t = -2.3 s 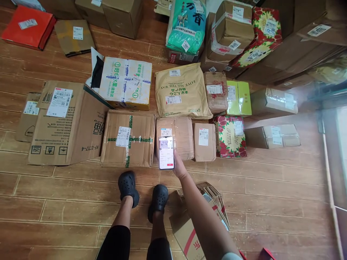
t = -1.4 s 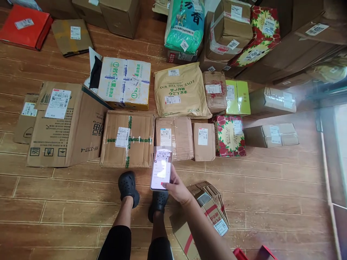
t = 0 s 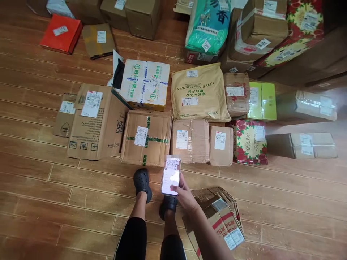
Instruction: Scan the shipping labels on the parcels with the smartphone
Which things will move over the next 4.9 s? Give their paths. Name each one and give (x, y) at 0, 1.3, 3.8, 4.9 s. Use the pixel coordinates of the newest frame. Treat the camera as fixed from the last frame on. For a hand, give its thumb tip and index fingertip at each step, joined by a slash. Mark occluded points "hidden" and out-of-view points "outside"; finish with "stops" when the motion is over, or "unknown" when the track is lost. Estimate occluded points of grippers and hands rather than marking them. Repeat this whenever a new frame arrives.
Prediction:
smartphone: (171, 176) (126, 151) (117, 169) (85, 183)
left hand: (152, 186)/(158, 186) (150, 195)/(156, 195) (146, 231)/(153, 229) unknown
right hand: (171, 186)/(173, 170) (133, 147)/(130, 146) (110, 185)/(125, 160) (81, 186)/(99, 170)

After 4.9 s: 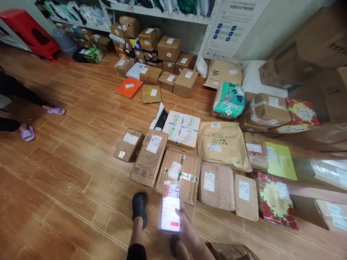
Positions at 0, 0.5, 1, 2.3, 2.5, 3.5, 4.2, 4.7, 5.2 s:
smartphone: (171, 207) (147, 161) (146, 151) (144, 150) (142, 153) (139, 167) (139, 172) (127, 163) (113, 157)
right hand: (176, 208)/(173, 198) (154, 158)/(150, 157) (151, 148)/(149, 147) (141, 160)/(148, 146) (137, 162)/(146, 149) (133, 179)/(145, 162) (135, 186)/(142, 165) (121, 174)/(132, 159) (104, 167)/(118, 153)

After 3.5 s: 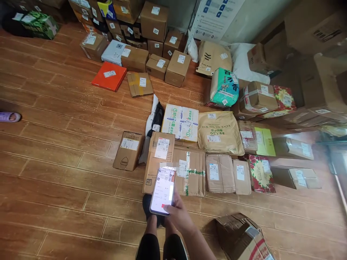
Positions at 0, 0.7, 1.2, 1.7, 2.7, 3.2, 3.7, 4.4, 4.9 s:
smartphone: (163, 191) (168, 198) (148, 189) (125, 183) (132, 175) (133, 160) (133, 158) (132, 158) (123, 165)
right hand: (163, 210)/(166, 180) (172, 220)/(167, 187) (147, 208)/(150, 180) (120, 202)/(129, 176) (136, 169)/(134, 170) (132, 153)/(132, 156) (133, 150)/(131, 153) (132, 150)/(130, 153) (127, 174)/(124, 160)

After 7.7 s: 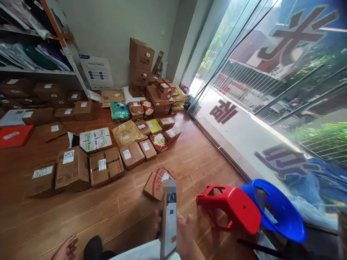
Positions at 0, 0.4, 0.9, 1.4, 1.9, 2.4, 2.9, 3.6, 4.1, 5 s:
smartphone: (170, 220) (192, 178) (177, 181) (177, 178) (177, 179) (176, 180) (174, 181) (175, 179) (165, 177) (164, 185)
smaller cardboard box with red stripe: (158, 183) (158, 183) (157, 184) (137, 185) (143, 193) (140, 190) stops
crumpled cardboard box with red stripe: (168, 174) (168, 174) (170, 178) (165, 190) (168, 187) (167, 185) (162, 178) (161, 177) (157, 176) (160, 175)
left hand: (85, 230)/(86, 229) (153, 188)/(149, 187) (149, 184)/(148, 183) (133, 185)/(129, 187) (141, 199)/(141, 202) (149, 186)/(146, 188) unknown
right hand: (187, 214)/(169, 210) (189, 176)/(188, 178) (174, 180)/(175, 182) (173, 177)/(175, 178) (173, 178)/(175, 180) (173, 178)/(175, 180) (170, 178)/(172, 180) (174, 177)/(176, 174) (168, 179)/(165, 174) (166, 187)/(163, 182)

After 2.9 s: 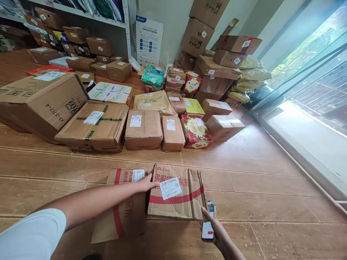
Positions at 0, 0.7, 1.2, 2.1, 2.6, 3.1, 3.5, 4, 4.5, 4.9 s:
smartphone: (208, 221) (217, 219) (193, 198) (181, 221) (169, 221) (168, 217) (169, 220) (166, 220) (169, 220) (171, 211)
crumpled cardboard box with red stripe: (176, 192) (175, 187) (171, 181) (173, 182) (174, 183) (176, 179) stops
right hand: (199, 206)/(201, 215) (220, 214)/(221, 206) (205, 213)/(194, 189) (189, 238)/(180, 208) (179, 248)/(168, 213) (176, 239)/(167, 211) (178, 246)/(168, 215) (173, 248)/(164, 215) (177, 244)/(168, 213) (178, 222)/(173, 198)

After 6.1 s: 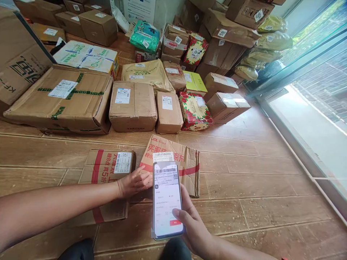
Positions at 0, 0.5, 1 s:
right hand: (175, 209)/(174, 184) (173, 226)/(171, 185) (174, 219)/(174, 186)

